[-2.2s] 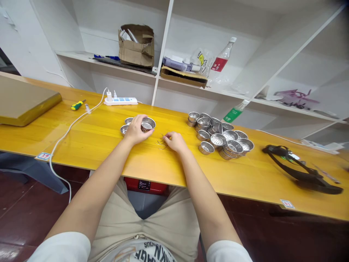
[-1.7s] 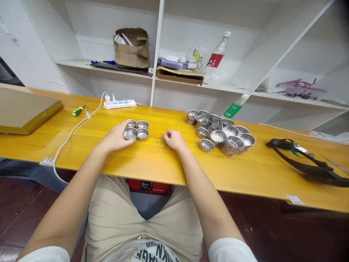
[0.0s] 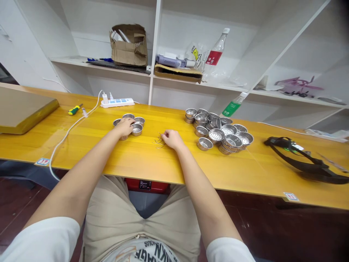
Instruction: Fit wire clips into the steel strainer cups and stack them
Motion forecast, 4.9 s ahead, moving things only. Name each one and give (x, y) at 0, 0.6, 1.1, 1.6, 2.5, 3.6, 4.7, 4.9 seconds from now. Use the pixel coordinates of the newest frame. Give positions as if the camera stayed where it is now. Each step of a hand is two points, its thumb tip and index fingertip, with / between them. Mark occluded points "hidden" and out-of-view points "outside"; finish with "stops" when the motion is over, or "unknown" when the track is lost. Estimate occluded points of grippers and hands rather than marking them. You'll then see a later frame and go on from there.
steel strainer cup: (136, 129) (134, 128) (134, 129) (134, 129) (134, 129) (138, 132) (143, 135) (144, 137)
steel strainer cup: (123, 136) (120, 134) (116, 132) stops
left hand: (133, 127)/(136, 123) (133, 124)/(133, 118) (157, 137)/(155, 137) (143, 126)/(142, 127) (134, 128)/(135, 128) (138, 129)/(139, 130) (141, 130)/(146, 126) (145, 130)/(148, 129)
right hand: (162, 134)/(163, 138) (163, 134)/(163, 138) (167, 130)/(168, 131) (170, 131)/(170, 131) (169, 133)/(167, 134) (163, 140)/(163, 141) (162, 125)/(163, 128) (159, 129)/(160, 131)

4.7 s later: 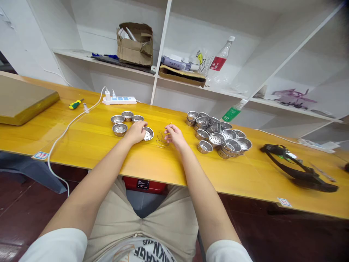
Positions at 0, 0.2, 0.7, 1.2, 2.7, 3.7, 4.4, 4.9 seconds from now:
steel strainer cup: (147, 134) (149, 136) (150, 135) (151, 133) (156, 133) (156, 135) (157, 135) (160, 133)
left hand: (143, 130)/(148, 126) (147, 129)/(149, 129) (152, 143)/(153, 127) (152, 139)/(153, 124) (153, 140)/(160, 127) (154, 141)/(162, 129) (156, 143)/(160, 130) (152, 140)/(159, 128)
right hand: (165, 126)/(166, 129) (161, 129)/(162, 131) (167, 129)/(167, 131) (167, 125)/(167, 129) (166, 121)/(170, 134) (162, 126)/(167, 136) (160, 128)/(165, 137) (163, 124)/(167, 134)

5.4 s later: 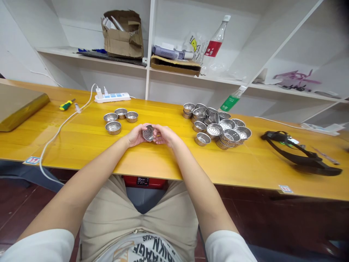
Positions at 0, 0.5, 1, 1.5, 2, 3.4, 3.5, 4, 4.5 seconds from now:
right hand: (151, 125)/(155, 133) (147, 124)/(154, 133) (145, 124)/(153, 133) (145, 123)/(152, 133) (148, 125)/(151, 130) (145, 133)/(147, 134) (145, 133)/(146, 134) (143, 133)/(146, 134) (147, 131)/(153, 128)

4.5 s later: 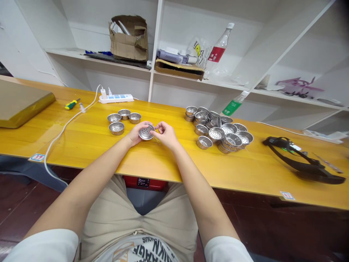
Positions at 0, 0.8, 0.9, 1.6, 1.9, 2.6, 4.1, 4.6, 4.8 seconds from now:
steel strainer cup: (146, 132) (148, 132) (149, 131) (165, 115) (162, 115) (153, 114) stops
steel strainer cup: (135, 118) (135, 118) (135, 118) (135, 118) (135, 118) (135, 118) (143, 126) stops
thin wire clip: hidden hidden hidden hidden hidden hidden (157, 137) (159, 134) (165, 128)
left hand: (149, 126)/(151, 125) (149, 122)/(152, 126) (148, 121)/(153, 126) (151, 130)/(148, 132) (149, 129)/(146, 129) (138, 126)/(139, 121) (144, 132)/(144, 122) (146, 131)/(142, 119) (145, 131)/(143, 117)
right hand: (150, 132)/(156, 130) (149, 129)/(156, 131) (150, 128)/(158, 130) (168, 114)/(169, 113) (165, 115)/(166, 114) (160, 117)/(161, 118) (159, 139)/(160, 141) (161, 132)/(161, 132) (167, 127)/(167, 123)

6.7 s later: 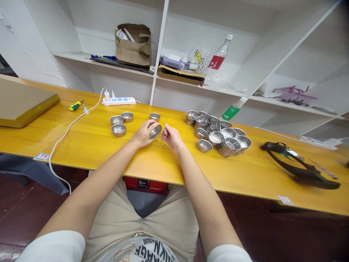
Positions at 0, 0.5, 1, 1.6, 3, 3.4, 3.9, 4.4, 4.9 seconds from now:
left hand: (153, 135)/(160, 124) (153, 137)/(161, 125) (159, 144)/(160, 129) (155, 141)/(160, 131) (149, 136)/(156, 130) (151, 132)/(153, 132) (152, 125)/(157, 129) (154, 131)/(156, 129) (155, 132)/(156, 130)
right hand: (164, 122)/(167, 134) (163, 125)/(164, 135) (161, 126)/(164, 135) (159, 128)/(160, 134) (151, 130)/(154, 137) (153, 125)/(153, 133) (153, 131)/(159, 129) (150, 137)/(157, 130) (155, 137)/(157, 131)

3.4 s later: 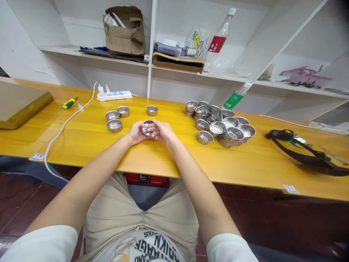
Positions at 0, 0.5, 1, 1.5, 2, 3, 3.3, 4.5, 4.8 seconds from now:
steel strainer cup: (148, 129) (149, 129) (151, 128) (152, 129) (151, 129) (169, 119) (159, 115) (154, 111) (151, 110)
steel strainer cup: (115, 126) (115, 126) (115, 126) (115, 126) (115, 126) (115, 126) (115, 126) (131, 114) (150, 123)
left hand: (147, 126)/(149, 126) (148, 119)/(154, 123) (150, 125)/(152, 123) (152, 126)/(153, 124) (152, 122)/(153, 124) (147, 124)/(145, 124) (148, 127)/(147, 127) (147, 124)/(147, 125) (144, 113)/(151, 121)
right hand: (149, 119)/(149, 127) (149, 125)/(155, 122) (147, 131)/(154, 124) (152, 131)/(154, 125) (155, 130)/(155, 126) (171, 120)/(175, 118) (161, 114)/(166, 113) (140, 115)/(140, 119) (156, 122)/(156, 126)

